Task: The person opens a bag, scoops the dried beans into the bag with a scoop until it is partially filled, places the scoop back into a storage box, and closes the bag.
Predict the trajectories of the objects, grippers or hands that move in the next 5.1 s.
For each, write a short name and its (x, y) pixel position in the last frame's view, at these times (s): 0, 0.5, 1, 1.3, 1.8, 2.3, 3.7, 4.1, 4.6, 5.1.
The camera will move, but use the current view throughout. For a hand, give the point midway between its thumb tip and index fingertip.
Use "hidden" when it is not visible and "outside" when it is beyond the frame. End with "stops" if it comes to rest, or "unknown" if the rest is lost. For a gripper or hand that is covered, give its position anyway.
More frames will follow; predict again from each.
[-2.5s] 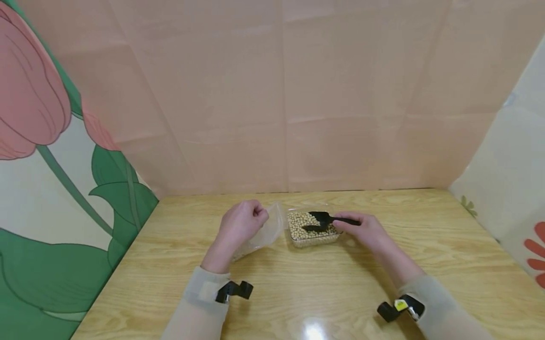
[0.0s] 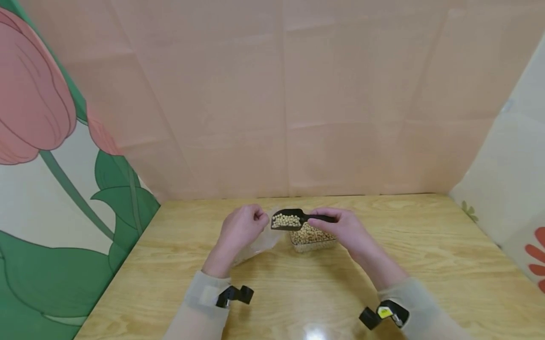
black plastic scoop: (298, 218) (298, 221) (298, 223) (296, 224) (296, 224) (300, 217) (333, 216) (337, 219) (338, 221) (335, 226)
right hand: (319, 217) (315, 221) (314, 224) (314, 227) (313, 227) (319, 219) (352, 214) (355, 215) (355, 218) (352, 223)

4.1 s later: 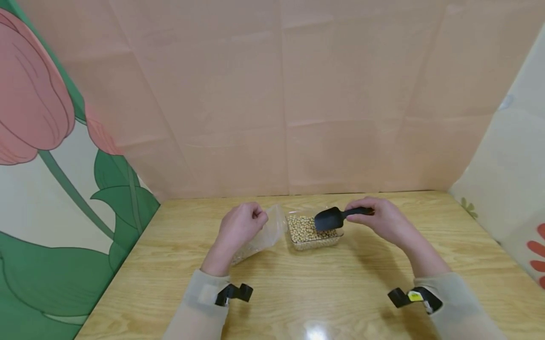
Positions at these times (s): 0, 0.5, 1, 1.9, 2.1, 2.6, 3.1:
black plastic scoop: (337, 217) (338, 219) (335, 223) (322, 227) stops
right hand: (355, 213) (355, 215) (352, 221) (336, 227) (335, 227) (334, 227) (338, 223)

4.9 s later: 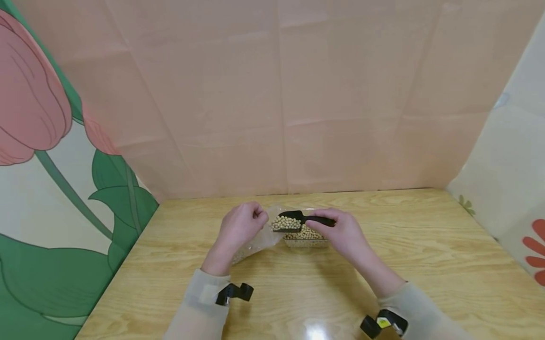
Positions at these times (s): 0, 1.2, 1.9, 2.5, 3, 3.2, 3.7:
black plastic scoop: (299, 220) (300, 217) (327, 214) (331, 216) (328, 218) (326, 219) (322, 222)
right hand: (317, 219) (317, 220) (346, 215) (348, 217) (343, 217) (341, 217) (337, 219)

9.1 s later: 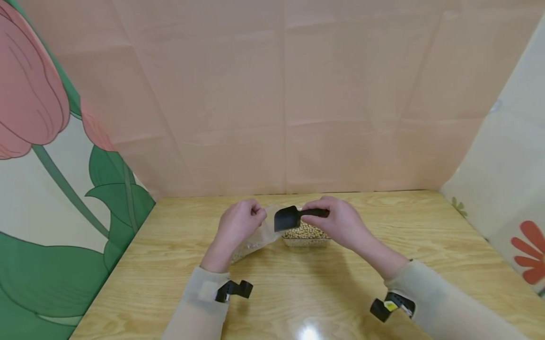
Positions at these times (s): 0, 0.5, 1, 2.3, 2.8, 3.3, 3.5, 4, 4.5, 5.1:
black plastic scoop: (295, 217) (301, 213) (314, 209) (323, 222) (319, 224) (317, 226) stops
right hand: (312, 214) (319, 212) (334, 208) (339, 219) (335, 222) (331, 223) stops

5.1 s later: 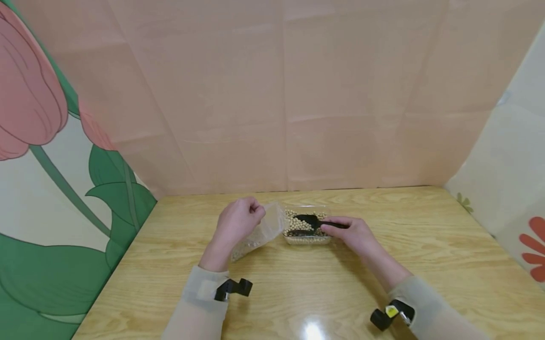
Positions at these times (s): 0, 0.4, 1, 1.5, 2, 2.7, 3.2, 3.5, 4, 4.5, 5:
black plastic scoop: (316, 224) (317, 221) (318, 214) (310, 214) (303, 215) (295, 217) (293, 218) (293, 218) (291, 218) (297, 215) (319, 208)
right hand: (332, 223) (335, 222) (337, 215) (332, 213) (323, 214) (313, 216) (310, 217) (309, 218) (307, 220) (315, 217) (337, 210)

